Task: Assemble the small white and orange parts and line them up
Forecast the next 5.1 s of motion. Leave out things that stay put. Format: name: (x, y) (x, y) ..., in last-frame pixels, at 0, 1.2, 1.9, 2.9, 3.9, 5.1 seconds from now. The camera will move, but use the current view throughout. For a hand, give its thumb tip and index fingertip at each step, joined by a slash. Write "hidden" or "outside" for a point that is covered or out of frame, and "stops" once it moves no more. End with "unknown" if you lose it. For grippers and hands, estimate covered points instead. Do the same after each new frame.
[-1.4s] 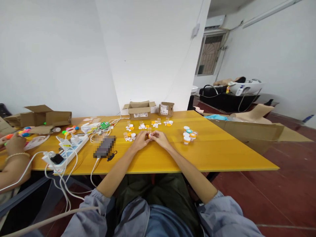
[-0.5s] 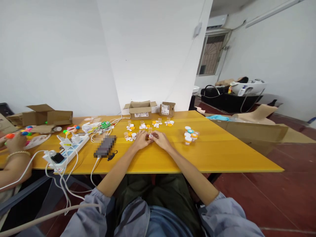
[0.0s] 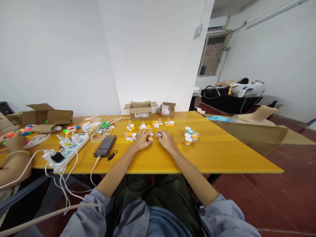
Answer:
small white and orange plastic parts: (159, 135) (151, 136) stops
right hand: (156, 136)/(155, 136) (152, 139)/(150, 141) stops

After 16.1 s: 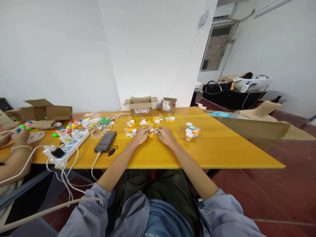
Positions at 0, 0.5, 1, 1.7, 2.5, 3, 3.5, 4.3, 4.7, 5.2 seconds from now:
right hand: (157, 133)/(153, 132) (156, 132)/(154, 132) (155, 133)/(152, 135) (155, 133)/(152, 134) (150, 136)/(147, 135) stops

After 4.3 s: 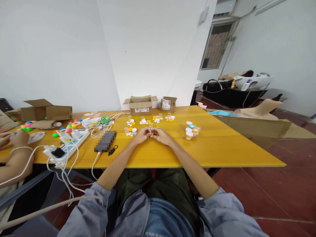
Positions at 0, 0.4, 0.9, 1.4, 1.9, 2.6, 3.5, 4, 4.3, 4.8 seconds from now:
right hand: (150, 137)/(149, 135) (150, 137)/(149, 135) (150, 135)/(149, 131) (153, 132)/(154, 132) (154, 133)/(153, 132) (155, 134)/(153, 134) (160, 131)/(155, 131) (159, 133)/(153, 132) (157, 132)/(153, 131) (153, 133)/(152, 130)

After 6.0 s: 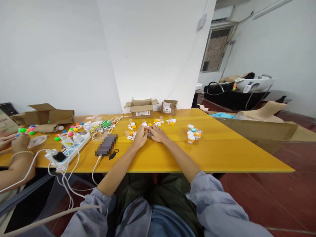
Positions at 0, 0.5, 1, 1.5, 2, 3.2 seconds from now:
small white and orange plastic parts: (150, 133) hidden hidden hidden hidden (180, 121)
left hand: (146, 132)/(148, 131) (145, 133)/(147, 131) (148, 136)/(149, 136) (149, 140)/(150, 139) (149, 142)/(151, 141) (149, 142)/(152, 141)
right hand: (146, 135)/(144, 132) (147, 133)/(146, 131) (167, 129)/(168, 128) (180, 125)/(181, 124) (182, 120)/(182, 120) (178, 120)/(178, 118)

